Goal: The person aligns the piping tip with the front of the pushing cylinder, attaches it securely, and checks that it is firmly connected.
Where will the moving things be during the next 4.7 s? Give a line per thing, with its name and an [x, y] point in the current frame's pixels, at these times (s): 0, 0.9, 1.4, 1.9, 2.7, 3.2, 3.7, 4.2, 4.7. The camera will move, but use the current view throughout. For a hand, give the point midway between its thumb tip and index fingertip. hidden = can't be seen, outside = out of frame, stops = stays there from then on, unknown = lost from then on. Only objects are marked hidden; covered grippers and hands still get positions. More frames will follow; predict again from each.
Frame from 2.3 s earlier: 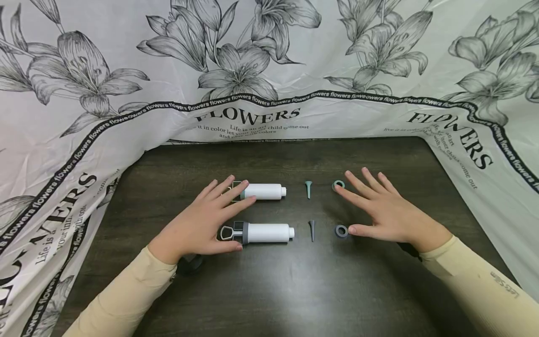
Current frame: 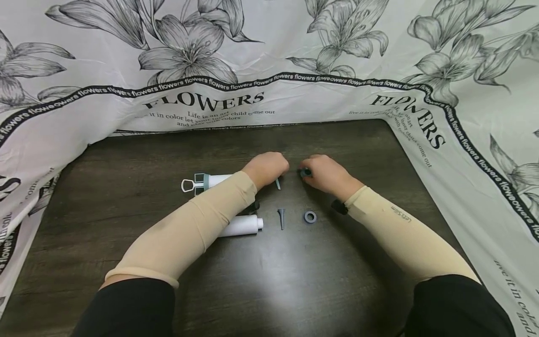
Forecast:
teal piping tip: [277, 182] [281, 174] [280, 177] [283, 178] [287, 181] [291, 184] [295, 183] [300, 184] [302, 184]
teal screw ring: [305, 173] [306, 172] [305, 175] [301, 178] [296, 181] stops
left hand: [277, 177] [273, 178] [272, 180] [273, 182] [277, 184] [281, 186] stops
right hand: [300, 175] [304, 173] [303, 176] [298, 179] [293, 184] stops

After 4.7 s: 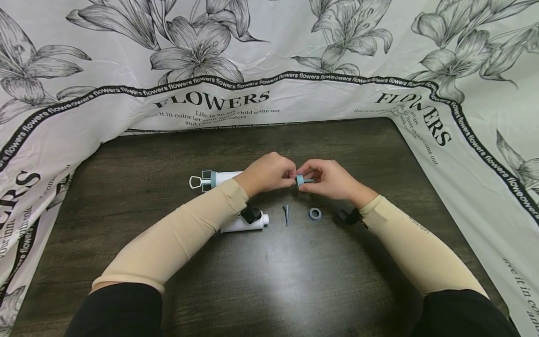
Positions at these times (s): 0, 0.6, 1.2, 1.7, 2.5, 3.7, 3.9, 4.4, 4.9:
white piping cylinder with teal cap: [227, 179] [227, 179] [227, 179] [227, 179] [230, 180] [258, 182] stops
left hand: [290, 181] [287, 179] [286, 179] [281, 177] [241, 178] [266, 184] stops

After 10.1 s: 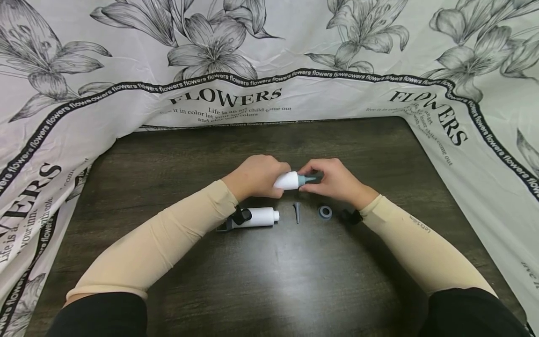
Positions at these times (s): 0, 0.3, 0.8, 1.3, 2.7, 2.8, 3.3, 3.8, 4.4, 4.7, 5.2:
gray piping tip: [297, 212] [297, 212] [297, 212] [297, 212] [297, 212] [297, 212] [297, 212] [297, 212] [299, 214] [301, 213] [306, 201]
left hand: [280, 184] [281, 185] [282, 187] [280, 186] [277, 182] [278, 181] [284, 179] [299, 202] [299, 207] [298, 207] [298, 201]
right hand: [298, 185] [299, 185] [298, 186] [295, 185] [292, 181] [294, 178] [312, 181] [320, 203] [319, 212] stops

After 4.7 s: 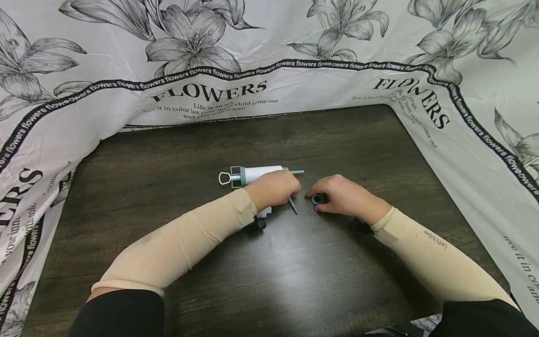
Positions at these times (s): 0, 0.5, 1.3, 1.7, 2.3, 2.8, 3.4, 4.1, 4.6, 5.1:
gray piping tip: [292, 204] [297, 192] [295, 181] [297, 181] [304, 184] [307, 184] stops
gray screw ring: [317, 199] [318, 196] [311, 182] [307, 183] [306, 184] [304, 186] [304, 185] [306, 182] [304, 184] [302, 185]
left hand: [289, 199] [289, 192] [286, 184] [289, 184] [295, 188] [296, 187] [297, 187] [298, 182] stops
right hand: [309, 203] [312, 201] [309, 185] [305, 187] [305, 188] [304, 189] [303, 188] [304, 185] [302, 187] [300, 188]

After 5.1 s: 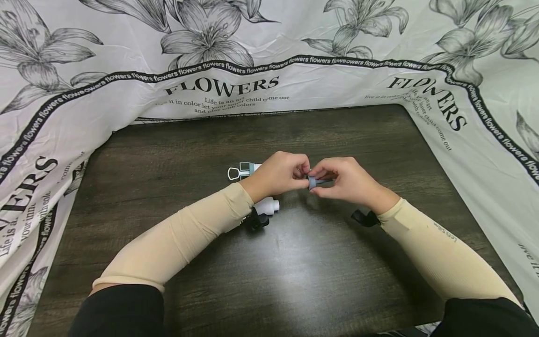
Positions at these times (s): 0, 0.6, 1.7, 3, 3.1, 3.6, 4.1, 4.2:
white piping cylinder with gray cap: [248, 209] [248, 209] [247, 207] [271, 194] stops
gray piping tip: [321, 182] [319, 188] [315, 189] stops
gray screw ring: [312, 183] [311, 187] [306, 189] stops
left hand: [306, 179] [302, 185] [258, 210] [280, 198] stops
right hand: [310, 186] [308, 190] [304, 192] stops

